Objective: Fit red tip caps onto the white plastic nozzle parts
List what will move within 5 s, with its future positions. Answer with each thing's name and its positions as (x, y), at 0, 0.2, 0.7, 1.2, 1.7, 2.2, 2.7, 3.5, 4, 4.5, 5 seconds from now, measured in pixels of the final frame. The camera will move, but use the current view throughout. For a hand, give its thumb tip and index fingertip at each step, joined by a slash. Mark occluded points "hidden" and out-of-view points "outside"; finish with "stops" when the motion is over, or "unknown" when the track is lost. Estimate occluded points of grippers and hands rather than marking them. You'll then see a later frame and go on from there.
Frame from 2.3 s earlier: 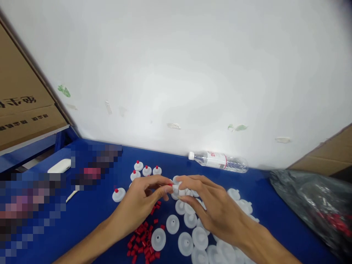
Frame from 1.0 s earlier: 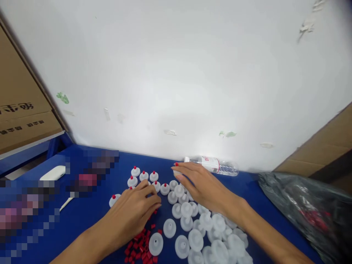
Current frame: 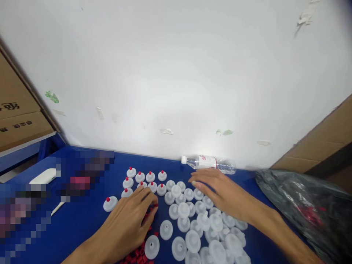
white plastic nozzle: (180, 187) (180, 187) (183, 183) (180, 199) (170, 210) (166, 216) (185, 177) (178, 177) stops
red tip cap: hidden hidden hidden (158, 201) (159, 208) (158, 217) (182, 170) (180, 174) stops
white plastic nozzle: (176, 191) (176, 191) (176, 191) (176, 191) (176, 191) (176, 191) (176, 191) (183, 194) (172, 209) (166, 215) (189, 181)
red tip cap: hidden hidden hidden hidden hidden hidden hidden (154, 202) (156, 208) (157, 216) (184, 174)
left hand: (152, 206)/(156, 209) (152, 206)/(157, 207) (155, 207)/(162, 202) (154, 206)/(160, 201) (153, 213)/(161, 207) (149, 220)/(157, 229) (148, 205)/(153, 207) (151, 205)/(157, 201) (160, 208)/(160, 207) (152, 217)/(160, 222) (147, 204)/(153, 203)
right hand: (195, 185)/(188, 182) (186, 191)/(176, 183) (188, 190)/(178, 183) (182, 203)/(173, 197) (177, 217)/(166, 217) (170, 227)/(171, 237) (186, 187)/(179, 175) (180, 201)/(175, 190) (173, 218)/(165, 202) (171, 222)/(168, 230) (192, 186)/(182, 182)

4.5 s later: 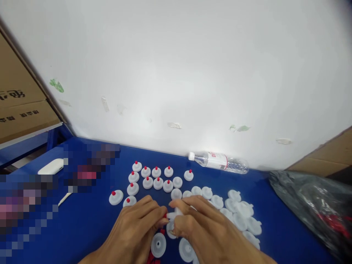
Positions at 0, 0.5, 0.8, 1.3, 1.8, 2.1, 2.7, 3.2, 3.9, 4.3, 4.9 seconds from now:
white plastic nozzle: (176, 216) (199, 180) (200, 174) (199, 175) (198, 176) stops
red tip cap: (166, 216) (194, 171) hidden hidden hidden (200, 174) stops
white plastic nozzle: (177, 183) (177, 183) (177, 183) (177, 183) (186, 191) (180, 205) (177, 207) (178, 205) (180, 177) stops
red tip cap: hidden hidden hidden hidden hidden (164, 199) (166, 205) (165, 204) (180, 174) stops
white plastic nozzle: (176, 194) (176, 194) (176, 194) (176, 194) (176, 194) (176, 194) (176, 194) (176, 194) (176, 194) (185, 205) (177, 213)
left hand: (160, 216)/(168, 221) (154, 201)/(160, 200) (149, 201)/(154, 205) (151, 197)/(154, 203) (158, 199)/(166, 197) (160, 199)/(165, 197) (164, 205)/(171, 202) (157, 205)/(165, 204) (142, 201)/(148, 205) (155, 198)/(164, 193) (166, 212)/(169, 213)
right hand: (182, 225)/(178, 233) (203, 186)/(191, 180) (203, 177)/(196, 172) (186, 198)/(176, 183) (185, 197)/(181, 191) (180, 216)/(173, 201) (191, 213)/(180, 220) (185, 214)/(172, 213) (187, 196)/(176, 188) (180, 212)/(176, 201) (183, 218)/(177, 232)

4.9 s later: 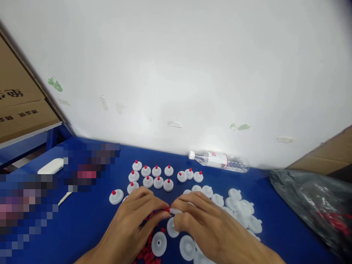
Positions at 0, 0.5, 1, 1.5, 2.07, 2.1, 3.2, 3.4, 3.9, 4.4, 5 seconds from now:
white plastic nozzle: (178, 212) (176, 218) (162, 196) stops
red tip cap: (168, 210) (167, 215) (164, 203) (161, 193) stops
white plastic nozzle: (187, 192) (187, 192) (187, 192) (187, 192) (187, 192) (187, 192) (194, 200) (186, 208) (178, 212) (181, 214) (182, 192)
red tip cap: hidden hidden hidden hidden hidden hidden (158, 208) (164, 204) (166, 212) (168, 212) (177, 197)
left hand: (166, 211)/(169, 212) (162, 212)/(165, 219) (147, 196)/(164, 192) (148, 201)/(151, 208) (150, 207)/(152, 214) (150, 208)/(152, 215) (155, 209)/(159, 213) (160, 205)/(168, 201) (162, 214)/(170, 211) (159, 208)/(166, 206) (145, 196)/(144, 204)
right hand: (183, 217)/(178, 230) (181, 219)/(178, 240) (185, 193)/(179, 175) (185, 203)/(182, 203) (186, 205)/(182, 204) (186, 205)/(182, 205) (188, 203)/(185, 198) (182, 214)/(174, 203) (181, 224)/(177, 229) (190, 215)/(173, 221) (189, 196)/(178, 188)

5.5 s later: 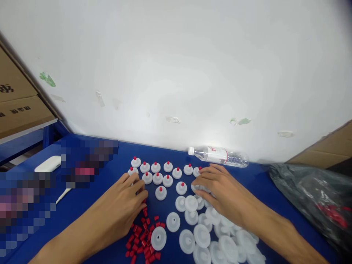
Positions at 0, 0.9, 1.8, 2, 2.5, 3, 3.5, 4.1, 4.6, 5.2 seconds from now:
white plastic nozzle: (196, 186) (190, 201) (179, 220) (178, 224) (198, 183) (194, 188) stops
red tip cap: hidden hidden (168, 220) (166, 225) (196, 179) (196, 183) stops
white plastic nozzle: (208, 187) (208, 187) (208, 187) (208, 187) (208, 187) (208, 187) (206, 182) (185, 208) (176, 222) (194, 210)
red tip cap: hidden hidden hidden hidden hidden hidden hidden (167, 206) (164, 219) (183, 205)
left hand: (145, 199)/(142, 205) (153, 205)/(167, 200) (159, 217)/(171, 219) (157, 223)/(170, 228) (138, 194)/(145, 198) (144, 193)/(147, 199) (150, 200)/(163, 197) (159, 210)/(169, 202) (158, 217)/(163, 227) (154, 211)/(163, 214)
right hand: (196, 189)/(192, 189) (187, 203)/(178, 196) (185, 226)/(166, 224) (179, 227)/(168, 231) (198, 180)/(197, 180) (205, 179)/(203, 176) (207, 183)/(205, 179) (179, 217)/(174, 198) (173, 237)/(170, 212) (194, 202)/(186, 199)

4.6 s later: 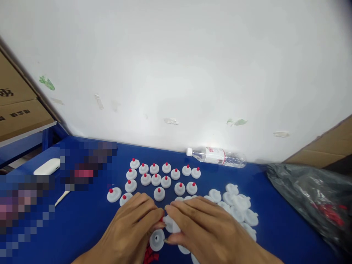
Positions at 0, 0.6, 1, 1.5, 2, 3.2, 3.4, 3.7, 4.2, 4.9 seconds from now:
white plastic nozzle: (172, 222) (190, 210) (210, 176) (206, 180) stops
red tip cap: (162, 219) (180, 205) (211, 170) (209, 176) stops
left hand: (156, 218)/(161, 228) (151, 212)/(161, 215) (145, 196)/(150, 198) (139, 215)/(156, 181) (148, 209)/(154, 179) (150, 218)/(156, 180) (151, 216)/(157, 180) (151, 218)/(157, 184) (147, 224)/(154, 187) (148, 220)/(153, 188)
right hand: (170, 237)/(167, 212) (190, 202)/(183, 200) (211, 172)/(211, 174) (210, 169)/(210, 174) stops

